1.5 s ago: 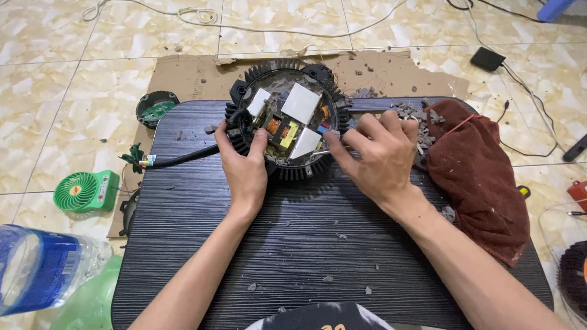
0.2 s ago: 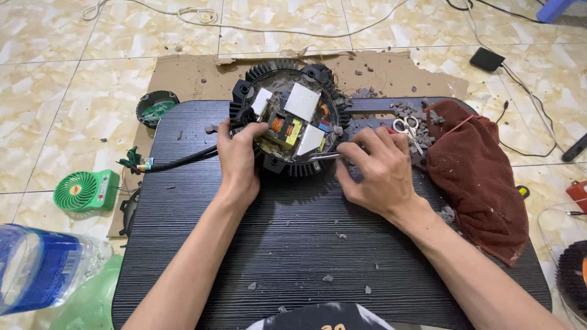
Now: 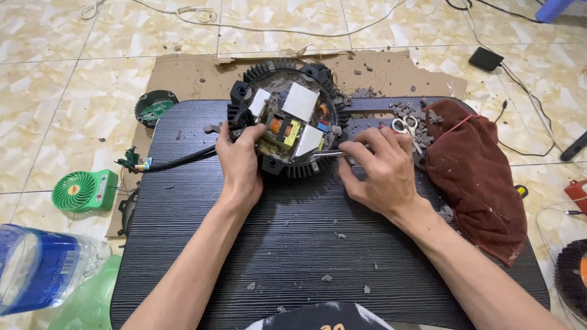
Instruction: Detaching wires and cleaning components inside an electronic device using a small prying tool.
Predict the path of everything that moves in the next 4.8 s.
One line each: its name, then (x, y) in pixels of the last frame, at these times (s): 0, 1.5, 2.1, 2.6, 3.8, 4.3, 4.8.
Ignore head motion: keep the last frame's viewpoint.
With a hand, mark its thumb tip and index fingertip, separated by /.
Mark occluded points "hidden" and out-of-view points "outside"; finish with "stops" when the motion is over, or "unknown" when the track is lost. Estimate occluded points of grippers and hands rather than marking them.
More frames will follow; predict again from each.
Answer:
round black finned housing with circuit board: (288, 118) (278, 107) (283, 104) (278, 109) (275, 114) stops
metal tweezers prying tool: (327, 154) (318, 146) (321, 145) (319, 148) (321, 145) (320, 148) (305, 152)
left hand: (260, 131)/(235, 122) (267, 142)/(229, 111) (270, 144)/(235, 103) (261, 146)/(236, 118) (261, 147)/(235, 129) stops
right hand: (342, 154)/(342, 150) (327, 143)/(339, 143) (335, 127)/(344, 140) (331, 124)/(341, 148) (332, 119)/(347, 145) (320, 128)/(344, 137) (304, 138)/(323, 144)

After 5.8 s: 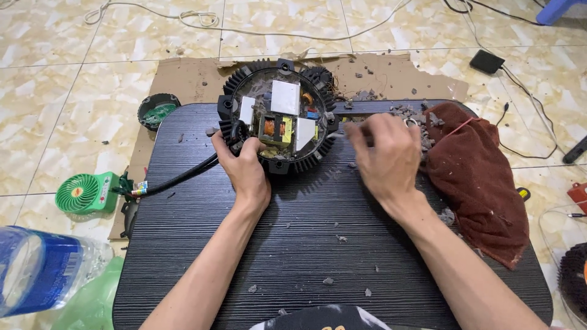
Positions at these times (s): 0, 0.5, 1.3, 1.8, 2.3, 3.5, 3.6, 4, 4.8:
metal tweezers prying tool: (338, 136) (308, 152) (308, 154) (328, 138) (330, 138) (330, 128) (328, 129) stops
right hand: (344, 127)/(363, 136) (313, 139)/(331, 144) (312, 136)/(324, 143) (337, 102)/(337, 101) (355, 105)/(327, 137) (352, 92)/(333, 119) (348, 91)/(332, 119) (352, 91)/(334, 119) (330, 110)/(325, 129)

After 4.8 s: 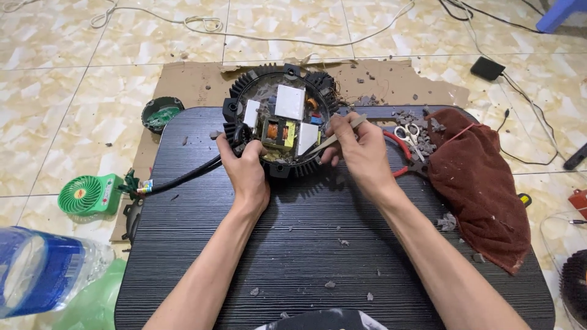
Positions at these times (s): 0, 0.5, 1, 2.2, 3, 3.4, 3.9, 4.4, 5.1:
right hand: (333, 115)/(329, 134) (338, 114)/(330, 133) (339, 115)/(331, 134) (329, 142)/(328, 148) (329, 131)/(331, 141) (326, 139)/(330, 145) (321, 135)/(323, 146) (341, 122)/(342, 123) (342, 115)/(344, 120)

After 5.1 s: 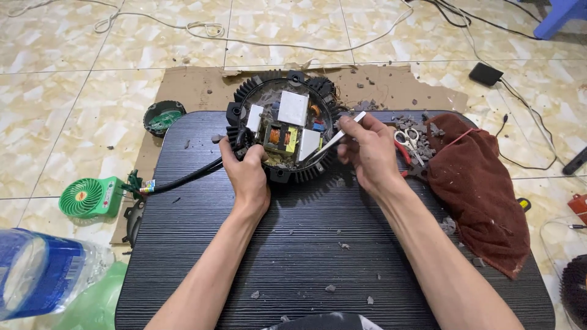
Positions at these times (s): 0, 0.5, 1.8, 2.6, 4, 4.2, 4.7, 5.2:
left hand: (264, 159)/(245, 140) (262, 158)/(242, 135) (264, 158)/(244, 136) (263, 159)/(241, 134) (266, 161)/(249, 139) (261, 161)/(244, 138) (264, 161)/(245, 138) (271, 149)/(242, 134)
right hand: (343, 118)/(345, 123) (350, 122)/(348, 130) (344, 122)/(341, 130) (320, 149)/(324, 147) (336, 136)/(337, 152) (333, 139)/(337, 154) (345, 118)/(340, 133) (354, 116)/(340, 136)

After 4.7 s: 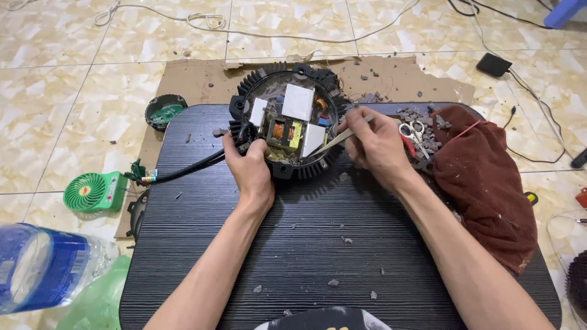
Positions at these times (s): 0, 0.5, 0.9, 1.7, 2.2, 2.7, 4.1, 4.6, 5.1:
left hand: (265, 157)/(246, 134) (272, 144)/(243, 129) (270, 147)/(250, 128) (262, 152)/(235, 126) (262, 152)/(231, 129) (263, 153)/(248, 128) (265, 153)/(246, 125) (263, 156)/(250, 132) (268, 157)/(250, 129)
right hand: (349, 112)/(343, 128) (358, 110)/(343, 130) (356, 111)/(342, 130) (358, 115)/(341, 135) (349, 115)/(333, 139) (346, 113)/(331, 135) (339, 121)/(351, 117) (341, 124)/(351, 118) (353, 109)/(354, 120)

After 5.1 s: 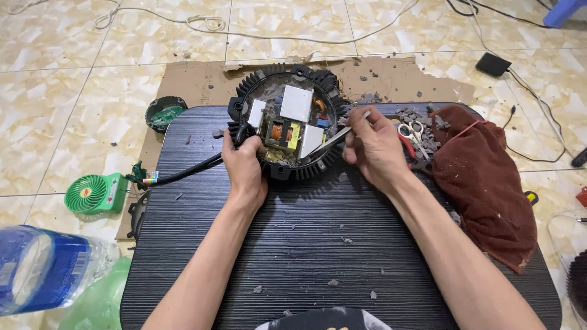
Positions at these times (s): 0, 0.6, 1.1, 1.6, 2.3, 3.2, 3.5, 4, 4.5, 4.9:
metal tweezers prying tool: (338, 137) (337, 135) (347, 141) (347, 141) (337, 152) (332, 139) (330, 138) (327, 144) (335, 140) (344, 137)
left hand: (268, 157)/(249, 130) (266, 156)/(252, 131) (263, 155)/(249, 132) (265, 155)/(246, 128) (265, 158)/(251, 139) (263, 154)/(251, 134) (264, 155)/(244, 130) (260, 156)/(243, 130) (259, 152)/(227, 125) (259, 154)/(235, 124)
right hand: (351, 109)/(353, 120) (348, 104)/(346, 117) (337, 134)/(334, 141) (347, 124)/(336, 140) (319, 166)/(320, 157) (311, 161)/(309, 153) (308, 150)/(311, 148) (303, 147)/(315, 149) (313, 143)/(322, 163) (325, 135)/(327, 162)

